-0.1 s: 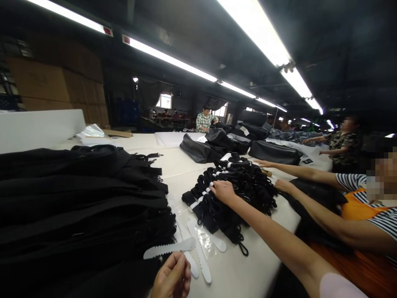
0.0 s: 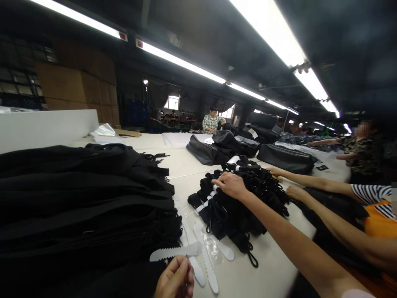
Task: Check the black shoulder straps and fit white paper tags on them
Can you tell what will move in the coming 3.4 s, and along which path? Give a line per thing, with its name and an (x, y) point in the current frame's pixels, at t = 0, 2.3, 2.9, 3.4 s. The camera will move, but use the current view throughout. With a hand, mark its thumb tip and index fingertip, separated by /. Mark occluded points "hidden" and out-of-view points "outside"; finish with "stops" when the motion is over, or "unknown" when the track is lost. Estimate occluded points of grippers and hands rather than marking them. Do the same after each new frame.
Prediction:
black shoulder strap with metal slider: hidden (157, 154) outside outside
left hand: (191, 254)/(188, 269) (186, 265)/(183, 270) outside/(235, 287) (243, 229)/(263, 237)
right hand: (215, 178)/(220, 181) (202, 121)/(203, 128) outside outside

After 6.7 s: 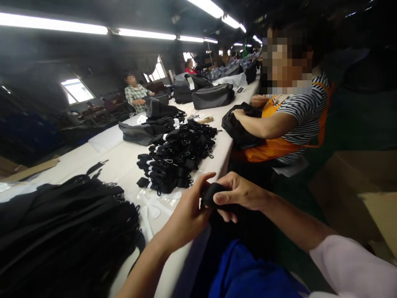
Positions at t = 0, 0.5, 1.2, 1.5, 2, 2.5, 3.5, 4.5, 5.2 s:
black shoulder strap with metal slider: (212, 195) (177, 194) (185, 204) (188, 202) (177, 203) (170, 200) (177, 201) (221, 218) (227, 232)
left hand: (208, 209)/(219, 175) (161, 173)/(161, 163) (162, 180)/(161, 169) (165, 182)/(167, 173) (153, 180)/(153, 174) (152, 173)/(150, 162) (169, 171)/(172, 164) unknown
right hand: (217, 197)/(215, 208) (207, 212)/(205, 212) (210, 219)/(208, 224) (211, 205)/(211, 217) (210, 209)/(212, 220) (211, 217)/(206, 218) (207, 225)/(201, 228) (219, 220)/(211, 216) (226, 220)/(225, 228)

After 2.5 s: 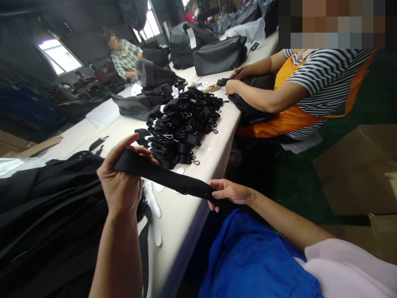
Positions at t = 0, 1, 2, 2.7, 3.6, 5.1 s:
black shoulder strap with metal slider: (167, 178) (174, 181) (226, 200) (230, 210) (216, 169) (116, 196)
white serrated paper tag: (156, 229) (156, 229) (156, 229) (156, 229) (156, 229) (147, 202)
left hand: (143, 149)/(138, 136) (159, 147)/(163, 138) unknown
right hand: (213, 194)/(208, 194) (208, 203)/(203, 204) (223, 202)/(213, 199) (231, 200)/(228, 208) (213, 156)/(210, 153) (151, 202)/(157, 207)

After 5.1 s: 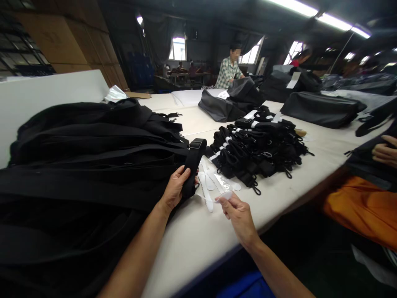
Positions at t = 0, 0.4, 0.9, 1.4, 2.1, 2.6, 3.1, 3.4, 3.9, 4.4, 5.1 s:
black shoulder strap with metal slider: (192, 167) (195, 172) (203, 178) (206, 179) (210, 182) (215, 186) (212, 183) (208, 178) (223, 193) (223, 195) (238, 218)
white serrated paper tag: (224, 196) (242, 175) (222, 196) (221, 197) (221, 199) (231, 199) (249, 182) (236, 181) (218, 179) (231, 203) (250, 223)
left hand: (192, 168)/(196, 168) (196, 171)/(201, 170) (203, 177)/(207, 178) (206, 180)/(208, 181) (210, 183)/(214, 183) (214, 189)/(217, 187) (213, 185)/(211, 180) (208, 180)/(206, 176) (222, 196)/(220, 184) (224, 196)/(224, 194) (237, 217)/(237, 210)
right hand: (219, 197)/(216, 203) (257, 172)/(252, 170) (223, 200)/(214, 193) (257, 289)/(244, 278) (214, 185)/(217, 193) (225, 183)/(222, 191) (248, 177)/(245, 178) (238, 181)/(236, 184) (225, 190)/(225, 193) (234, 204)/(233, 199) (244, 224)/(240, 226)

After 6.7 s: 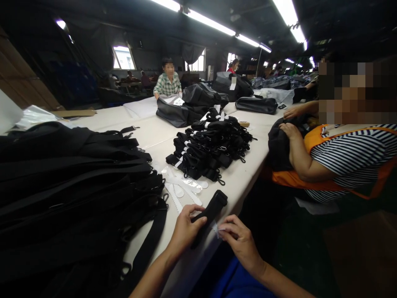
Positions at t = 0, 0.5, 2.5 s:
black shoulder strap with metal slider: (208, 217) (208, 214) (217, 215)
white serrated paper tag: (218, 230) (224, 220) (206, 218)
left hand: (207, 217)/(205, 211) (210, 213)/(206, 208) (202, 211)/(201, 220)
right hand: (220, 230)/(217, 232) (224, 223)/(222, 227) (207, 216)/(210, 219)

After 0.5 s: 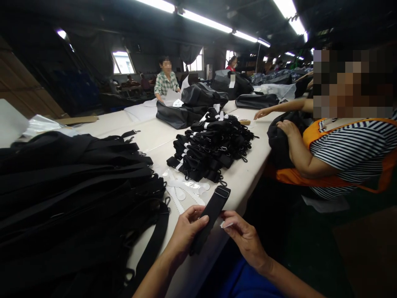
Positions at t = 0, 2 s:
black shoulder strap with metal slider: (210, 218) (219, 218)
white serrated paper tag: (226, 223) (208, 221)
left hand: (211, 216)/(207, 211) (204, 213)/(204, 223)
right hand: (226, 227)/(224, 230) (209, 218)/(212, 222)

